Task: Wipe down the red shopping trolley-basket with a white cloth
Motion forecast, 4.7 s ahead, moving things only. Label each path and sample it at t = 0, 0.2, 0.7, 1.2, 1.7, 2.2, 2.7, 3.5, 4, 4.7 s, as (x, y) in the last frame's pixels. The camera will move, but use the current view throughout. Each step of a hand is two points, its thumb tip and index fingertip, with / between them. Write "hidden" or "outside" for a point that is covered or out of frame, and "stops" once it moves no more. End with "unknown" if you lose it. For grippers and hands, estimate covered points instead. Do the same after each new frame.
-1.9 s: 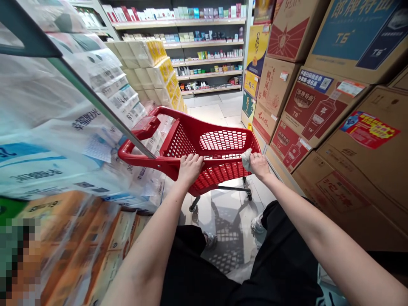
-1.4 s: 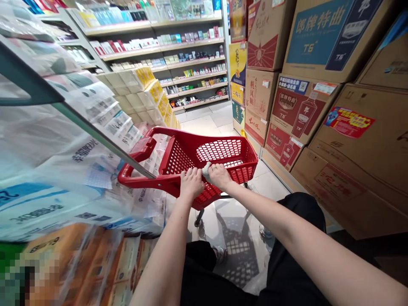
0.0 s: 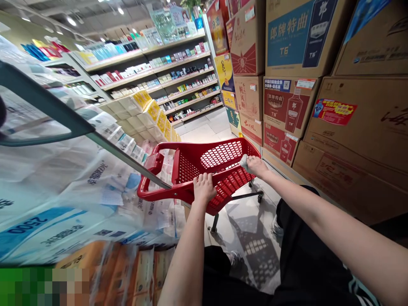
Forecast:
white cloth: (245, 162) (243, 159) (237, 163) (248, 170) (244, 172) (242, 171) (238, 178) (232, 177) (229, 182) (233, 180)
right hand: (248, 164)/(247, 159) (247, 162)/(245, 158) (241, 166)/(239, 161) (252, 171)/(249, 167) (248, 173)/(246, 171) (244, 174)/(244, 172) (242, 180)/(240, 178) (236, 178)/(235, 178) (234, 185)/(232, 183) (239, 182)/(236, 180)

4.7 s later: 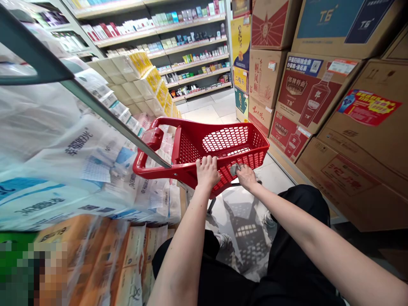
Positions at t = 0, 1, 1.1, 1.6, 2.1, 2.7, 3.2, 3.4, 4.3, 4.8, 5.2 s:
red shopping trolley-basket: (214, 151) (219, 159) (220, 160) (220, 160) (220, 160) (211, 156) (209, 156) (212, 154) (213, 153) (213, 150) (213, 149)
white cloth: (234, 170) (241, 172) (241, 173) (251, 179) (245, 169) (201, 164) (243, 157) (223, 161) (215, 164) (210, 166) (250, 150)
left hand: (217, 170)/(217, 160) (178, 209)/(181, 192) (123, 240)/(124, 223) outside (95, 285)/(94, 275) (191, 171)/(190, 170) (191, 169)/(190, 171) (196, 169)/(197, 170) (201, 166)/(201, 165) (197, 168)/(201, 154) (197, 168)/(203, 156)
right hand: (240, 173)/(237, 170) (243, 175)/(245, 173) (244, 176)/(245, 175) (252, 178)/(253, 179) (245, 169)/(246, 163) (207, 171)/(202, 165) (248, 159)/(244, 154) (226, 163)/(223, 157) unknown

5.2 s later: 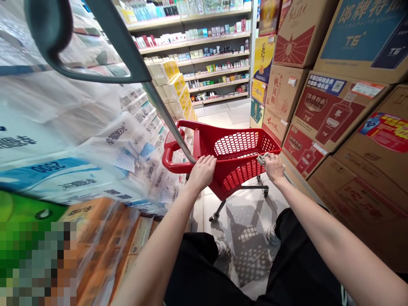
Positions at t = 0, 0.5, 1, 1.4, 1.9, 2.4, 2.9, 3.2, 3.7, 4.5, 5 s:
white cloth: (262, 159) (219, 163) (237, 160) (229, 166) (243, 162) (243, 173) (221, 175) (225, 181) (245, 167) (227, 186) (229, 172)
left hand: (211, 169)/(217, 159) (209, 167)/(211, 158) (207, 169)/(212, 159) (205, 171)/(210, 159) (205, 171)/(203, 158) (207, 170)/(205, 159) stops
right hand: (266, 161)/(264, 159) (223, 164)/(222, 159) (238, 161)/(239, 158) (229, 164)/(229, 161) (245, 161)/(241, 154) (246, 166)/(246, 164) (222, 181)/(219, 176) (226, 186)/(223, 183) (249, 166)/(246, 163) (227, 182)/(226, 179) (232, 175)/(229, 169)

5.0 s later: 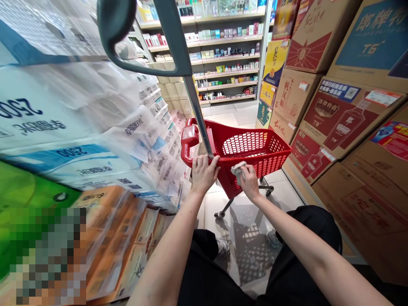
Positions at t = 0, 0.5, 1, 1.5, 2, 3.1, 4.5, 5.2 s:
red shopping trolley-basket: (238, 154) (241, 153) (242, 151) (241, 153) (238, 154) (241, 153) (245, 153) (247, 146)
white cloth: (238, 170) (252, 157) (272, 152) (231, 158) (243, 161) (248, 160) (231, 159) (245, 165)
left hand: (219, 168)/(219, 156) (220, 168)/(219, 156) (223, 167)/(222, 155) (221, 167)/(220, 152) (212, 165)/(212, 155) (213, 163)/(209, 153) (222, 161)/(218, 151) (232, 157)/(229, 147)
right hand: (241, 173)/(238, 168) (256, 160)/(252, 153) (275, 154)/(273, 149) (235, 162)/(231, 155) (246, 160)/(243, 158) (250, 161)/(245, 152) (235, 161)/(231, 149) (234, 166)/(235, 161)

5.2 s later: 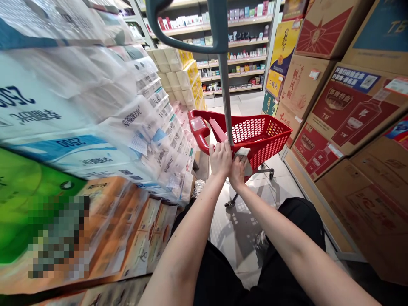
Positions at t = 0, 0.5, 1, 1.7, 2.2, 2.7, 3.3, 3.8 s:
red shopping trolley-basket: (247, 140) (243, 139) (241, 140) (243, 140) (242, 142) (238, 143) stops
white cloth: (244, 160) (238, 166) (236, 178) (238, 177) (241, 157) (226, 146) (222, 150) (216, 129)
left hand: (231, 151)/(228, 140) (228, 151)/(225, 141) (228, 152)/(226, 142) (224, 152)/(226, 144) (220, 149)/(224, 145) (215, 147)/(217, 146) (210, 149)/(213, 143) (204, 145)/(207, 141)
right hand: (233, 160)/(235, 155) (237, 168)/(241, 161) (234, 174)/(238, 171) (238, 171)/(242, 170) (241, 149)/(237, 145) (229, 134)/(222, 136) (224, 149)/(222, 138) (218, 117)/(220, 102)

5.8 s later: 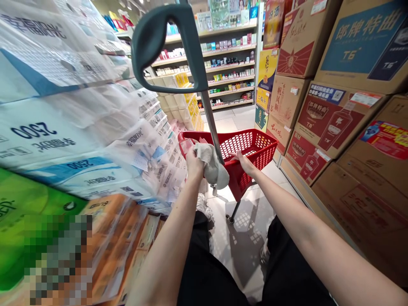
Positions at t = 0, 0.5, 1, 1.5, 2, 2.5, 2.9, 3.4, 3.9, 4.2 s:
white cloth: hidden (221, 166) (222, 150) (215, 169) (227, 174) (218, 180) (214, 177) (215, 175) (221, 175) (224, 171)

